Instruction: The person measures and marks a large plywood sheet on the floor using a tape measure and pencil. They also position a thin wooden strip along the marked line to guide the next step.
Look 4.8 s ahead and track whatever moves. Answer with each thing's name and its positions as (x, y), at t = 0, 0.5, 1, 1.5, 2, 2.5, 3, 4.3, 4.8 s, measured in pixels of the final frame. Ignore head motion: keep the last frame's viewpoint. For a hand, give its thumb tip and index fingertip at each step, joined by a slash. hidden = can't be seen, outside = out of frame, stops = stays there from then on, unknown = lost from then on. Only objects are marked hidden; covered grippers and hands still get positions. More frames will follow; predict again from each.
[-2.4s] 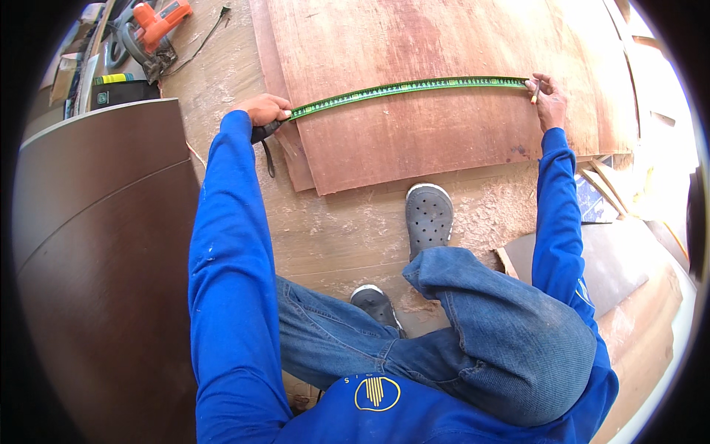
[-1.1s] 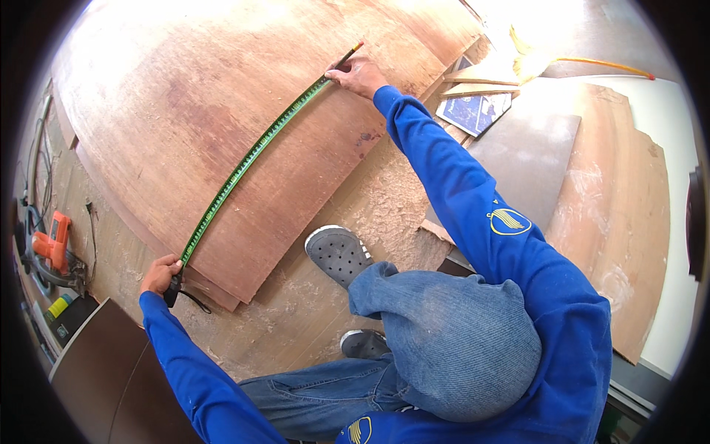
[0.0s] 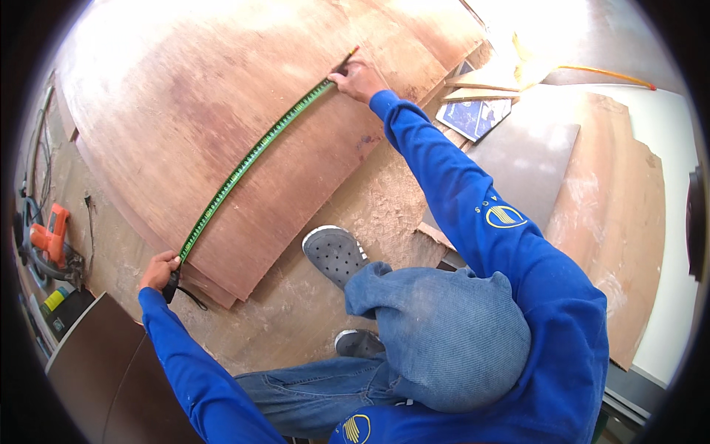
black tape measure with green blade: (171, 285) (170, 285) (164, 356) outside hidden hidden hidden hidden hidden
black pencil with orange end: (346, 60) (347, 62) (393, 43) (475, 365) (454, 345) hidden hidden hidden hidden
left hand: (178, 259)/(181, 261) (177, 259)/(181, 261) (158, 326)/(164, 326) outside unknown
right hand: (329, 75)/(334, 74) (333, 78)/(334, 78) (372, 47)/(376, 49) (474, 382)/(473, 373) outside/(558, 28) unknown

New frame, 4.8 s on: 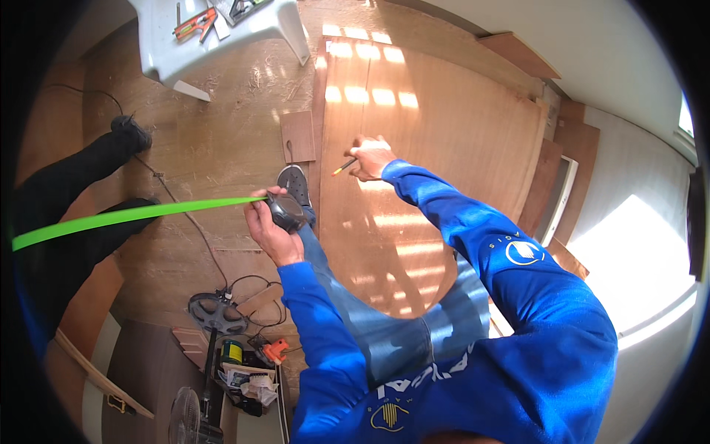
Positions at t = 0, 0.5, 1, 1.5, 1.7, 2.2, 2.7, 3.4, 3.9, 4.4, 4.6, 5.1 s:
black tape measure with green blade: (286, 212) (282, 198) (277, 188) (275, 186) (281, 187) (325, 200) (289, 155) (296, 69) (310, 69) (313, 81) (308, 84) (303, 80)
black pencil with orange end: (345, 166) (275, 129) (292, 95) (313, 101) (314, 115) (504, 239) (463, 239) (488, 98) (466, 83) (460, 94) stops
small rectangular plywood offcut: (297, 137) (299, 146) (312, 112) (318, 116) (317, 120) (317, 120) hidden hidden hidden hidden hidden hidden
left hand: (253, 201)/(262, 195) (255, 192)/(262, 186) (249, 185)/(257, 177) (247, 184)/(255, 176) (253, 178)/(262, 173) (333, 170)/(336, 174) (308, 133)/(301, 139) (315, 59)/(307, 62) (319, 60)/(313, 63) (314, 73)/(309, 74) stops
right hand: (354, 172)/(350, 156) (289, 129)/(285, 117) (308, 90)/(299, 93) (322, 91)/(317, 93) (329, 115)/(326, 112) (498, 244)/(499, 249) (463, 242)/(460, 249) (486, 101)/(488, 102) (460, 85)/(464, 89) (457, 98)/(461, 97) stops

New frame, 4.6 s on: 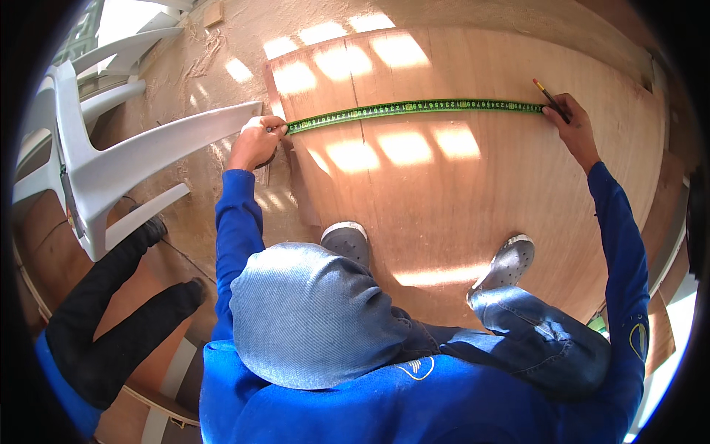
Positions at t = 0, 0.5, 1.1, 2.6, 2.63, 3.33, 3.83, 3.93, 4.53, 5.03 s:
black tape measure with green blade: (266, 159) (260, 152) (259, 148) (259, 153) (259, 152) (260, 149) (252, 149) stops
black pencil with orange end: (551, 100) (549, 99) (551, 97) (550, 109) (550, 110) (549, 107) (597, 99) (592, 108) (574, 126) (567, 124)
right hand: (547, 109)/(553, 105) (547, 108)/(553, 105) (549, 108)/(553, 105) (548, 117)/(553, 114) (548, 116)/(553, 113) (548, 114)/(553, 111) (584, 100)/(579, 108) (577, 107)/(576, 113) (558, 117)/(555, 120) (551, 113)/(549, 113)

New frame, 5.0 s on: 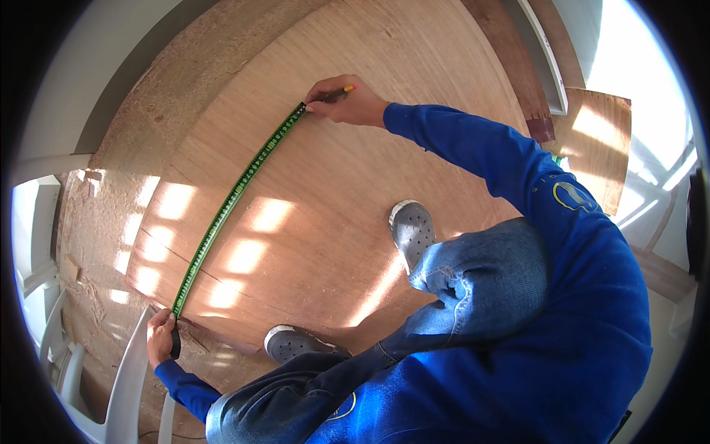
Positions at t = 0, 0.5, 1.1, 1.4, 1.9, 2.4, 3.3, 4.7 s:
black tape measure with green blade: (175, 342) (173, 341) (176, 341) (173, 341) (174, 339) (175, 342) outside outside
black pencil with orange end: (332, 94) (340, 78) (342, 80) (340, 89) (332, 99) (329, 97) (516, 366) outside
left hand: (172, 316)/(176, 319) (174, 315)/(176, 312) (177, 313)/(179, 311) (173, 315)/(175, 316) (171, 315)/(174, 317) (171, 315)/(174, 316) outside outside
right hand: (310, 106)/(310, 105) (310, 97)/(310, 97) (313, 99)/(312, 97) (314, 106)/(317, 106) (312, 111)/(315, 112) (314, 114)/(316, 114) (513, 371)/(512, 368) outside

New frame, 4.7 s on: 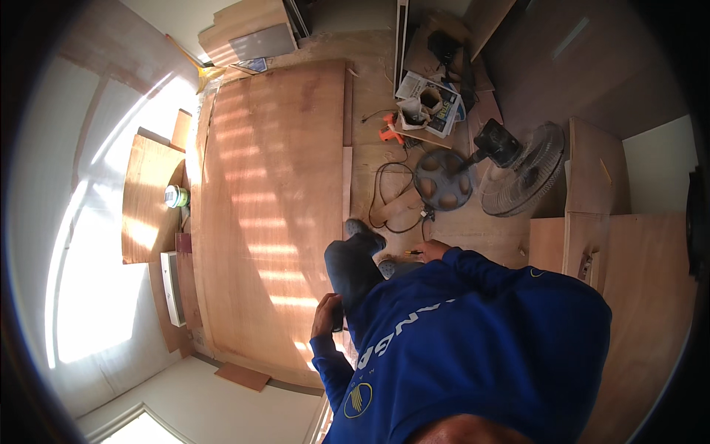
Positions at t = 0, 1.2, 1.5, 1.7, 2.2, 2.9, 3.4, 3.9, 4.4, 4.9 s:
black tape measure with green blade: (337, 317) (301, 184) (307, 201) (315, 177) (284, 89) (287, 104) (272, 88) (293, 60) (298, 41) (269, 48)
black pencil with orange end: (416, 252) hidden hidden hidden hidden hidden hidden hidden hidden (223, 25)
left hand: (337, 298)/(343, 299) (302, 169)/(305, 179) (302, 188)/(307, 195) (319, 167)/(317, 173) (282, 81)/(287, 86) (285, 98)/(287, 103) (268, 84)/(271, 87) (287, 59)/(289, 63) (293, 42)/(293, 44) (264, 52)/(264, 55)
right hand: (419, 259)/(416, 253) (393, 81)/(379, 77) (373, 67)/(368, 69) (362, 54)/(363, 55) (374, 54)/(381, 54) (339, 28)/(343, 27) (307, 4)/(311, 2) (285, 1)/outside (270, 7)/(274, 6) (223, 26)/(226, 23)

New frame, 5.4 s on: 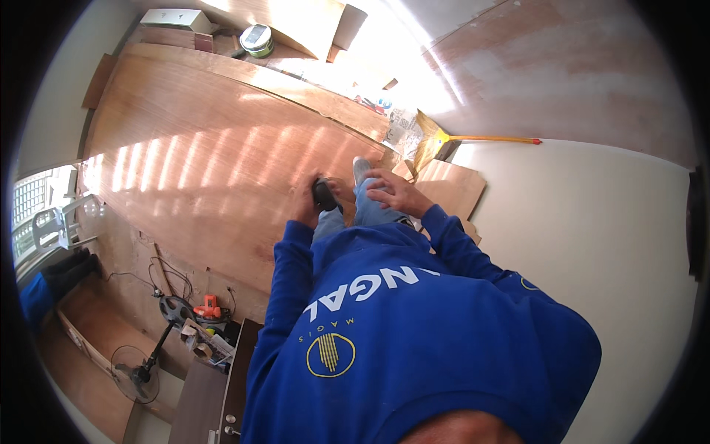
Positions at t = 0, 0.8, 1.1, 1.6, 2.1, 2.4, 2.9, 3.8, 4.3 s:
black tape measure with green blade: (324, 195) (326, 144) (330, 147) (322, 136) (336, 143) (347, 124) (335, 113) (329, 139) (326, 144)
long narrow plywood strip: (272, 82) (272, 82) (272, 82) (259, 79) (240, 55) (223, 49) (226, 51) (248, 55) (283, 80)
left hand: (314, 173)/(325, 177) (313, 128)/(326, 128) (329, 139)/(332, 138) (324, 124)/(329, 128) (331, 129)/(340, 134) (353, 94)/(359, 116) (342, 89)/(343, 104) (333, 117)/(334, 135) (323, 134)/(327, 137)
right hand: (372, 190)/(370, 182) (341, 102)/(340, 100) (340, 99)/(346, 96) (323, 103)/(329, 96) (319, 80)/(322, 74) (293, 65)/(294, 59) (259, 76)/(260, 65) (315, 66)/(314, 61) (318, 111)/(321, 109)

